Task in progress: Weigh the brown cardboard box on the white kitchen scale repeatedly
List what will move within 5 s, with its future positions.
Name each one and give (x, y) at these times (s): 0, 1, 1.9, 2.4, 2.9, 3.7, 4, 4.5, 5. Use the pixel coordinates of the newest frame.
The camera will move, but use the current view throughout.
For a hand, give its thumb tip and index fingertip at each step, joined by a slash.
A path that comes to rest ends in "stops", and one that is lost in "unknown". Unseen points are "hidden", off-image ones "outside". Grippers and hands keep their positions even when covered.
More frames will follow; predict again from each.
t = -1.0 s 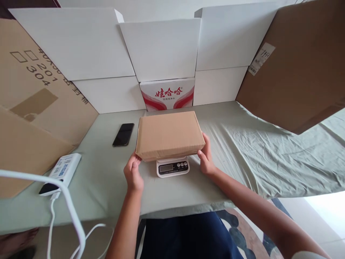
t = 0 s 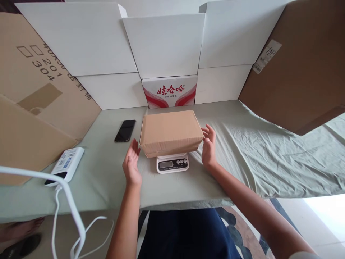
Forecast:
small brown cardboard box: (171, 134) (170, 133) (168, 112) (169, 117) (169, 117) (170, 113) (171, 123) (172, 133) (170, 133)
left hand: (130, 155)/(133, 140) (137, 154)/(143, 144) (141, 122)/(147, 122) (144, 123)/(150, 121) (139, 124)/(146, 120) (143, 125)/(147, 121) (139, 148)/(144, 137) (136, 159)/(144, 145) (135, 159)/(143, 145)
right hand: (206, 138)/(206, 126) (204, 137)/(196, 128) (183, 122)/(188, 109) (183, 124)/(187, 112) (186, 123)/(189, 113) (186, 124)/(190, 112) (193, 139)/(196, 123) (194, 143)/(196, 130) (193, 145)/(196, 130)

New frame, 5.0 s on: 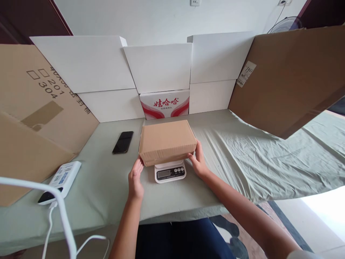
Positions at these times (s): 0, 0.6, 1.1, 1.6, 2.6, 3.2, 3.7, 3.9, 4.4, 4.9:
small brown cardboard box: (167, 142) (167, 143) (167, 143) (167, 142) (166, 124) (164, 126) (163, 126) (165, 126) (166, 136) (166, 142)
left hand: (134, 169)/(141, 155) (128, 169)/(135, 153) (130, 168)/(137, 154) (135, 168)/(140, 155) (143, 135)/(147, 131) (131, 135)/(139, 130) (140, 134)/(146, 132) (142, 136)/(146, 133) (137, 162)/(142, 151) (135, 169)/(140, 157)
right hand: (189, 153)/(190, 139) (195, 150)/(198, 136) (193, 149)/(195, 136) (189, 151)/(191, 138) (181, 131)/(183, 121) (185, 130)/(186, 123) (181, 133)/(180, 124) (180, 134)/(182, 122) (187, 150)/(189, 134) (190, 156)/(190, 142)

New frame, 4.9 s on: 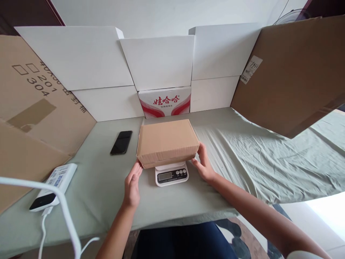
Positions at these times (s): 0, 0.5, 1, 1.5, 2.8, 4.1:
small brown cardboard box: (167, 143) (167, 144) (168, 143) (166, 117) (164, 126) (167, 126)
left hand: (135, 172)/(140, 159) (136, 172)/(140, 159) (137, 172)/(139, 157) (137, 135)/(140, 126) (138, 135)/(142, 131) (138, 146)/(141, 139)
right hand: (193, 158)/(193, 142) (193, 157)/(194, 142) (196, 155)/(198, 138) (185, 130)/(192, 113) (184, 131)/(185, 122) (185, 141)/(189, 124)

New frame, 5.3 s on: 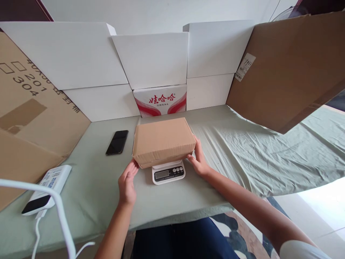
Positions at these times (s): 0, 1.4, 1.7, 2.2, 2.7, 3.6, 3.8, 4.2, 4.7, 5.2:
small brown cardboard box: (163, 142) (163, 142) (164, 136) (160, 122) (161, 125) (161, 123) (162, 127) (166, 141) stops
left hand: (129, 169)/(135, 159) (131, 169)/(136, 158) (129, 162)/(134, 150) (133, 133)/(141, 131) (123, 134)/(135, 131) (140, 137)/(138, 132) (138, 142)/(136, 137) (141, 164)/(139, 158) (139, 162)/(137, 156) (127, 158)/(125, 151)
right hand: (188, 155)/(191, 134) (191, 151)/(191, 134) (191, 144)/(191, 127) (177, 129)/(178, 118) (188, 124)/(190, 117) (179, 131)/(181, 118) (183, 143)/(185, 126) (191, 155)/(191, 138) (190, 155)/(190, 137) (204, 143)/(207, 130)

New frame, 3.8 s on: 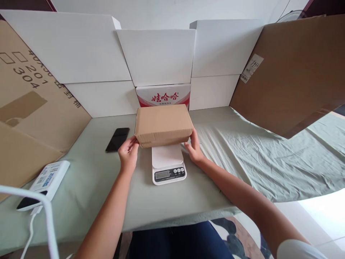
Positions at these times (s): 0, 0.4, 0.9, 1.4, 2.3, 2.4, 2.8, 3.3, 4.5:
small brown cardboard box: (164, 126) (168, 140) (166, 141) (167, 142) (166, 142) (166, 141) (166, 142) (168, 140) (163, 123)
left hand: (139, 141)/(137, 136) (141, 163)/(139, 157) (139, 161)/(137, 155) (128, 157)/(125, 150) (136, 159)/(134, 151) (136, 159)/(134, 151) (139, 163)/(136, 151) (145, 161)/(141, 153) (114, 133)/(124, 126)
right hand: (186, 143)/(188, 126) (194, 156)/(194, 138) (193, 156)/(193, 138) (208, 144)/(210, 131) (199, 148)/(196, 135) (199, 149)/(196, 136) (197, 152)/(194, 136) (192, 150)/(194, 134) (191, 127)/(193, 118)

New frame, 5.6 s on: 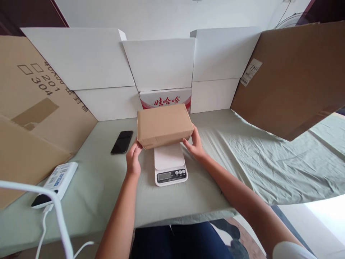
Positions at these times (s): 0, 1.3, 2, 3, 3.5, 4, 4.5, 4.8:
small brown cardboard box: (164, 126) (168, 144) (168, 144) (165, 122) (166, 126) (166, 126) (165, 126) (166, 123)
left hand: (138, 147)/(141, 138) (138, 167)/(140, 155) (132, 166)/(136, 154) (142, 132)/(146, 131) (141, 132)/(147, 130) (129, 134)/(137, 129) (142, 134)/(147, 130) (141, 136)/(144, 130)
right hand: (183, 140)/(188, 123) (189, 158)/(194, 138) (195, 155)/(197, 137) (181, 128)/(184, 117) (182, 130)/(185, 120) (187, 130)/(188, 121) (182, 134)/(183, 121) (182, 133)/(186, 120)

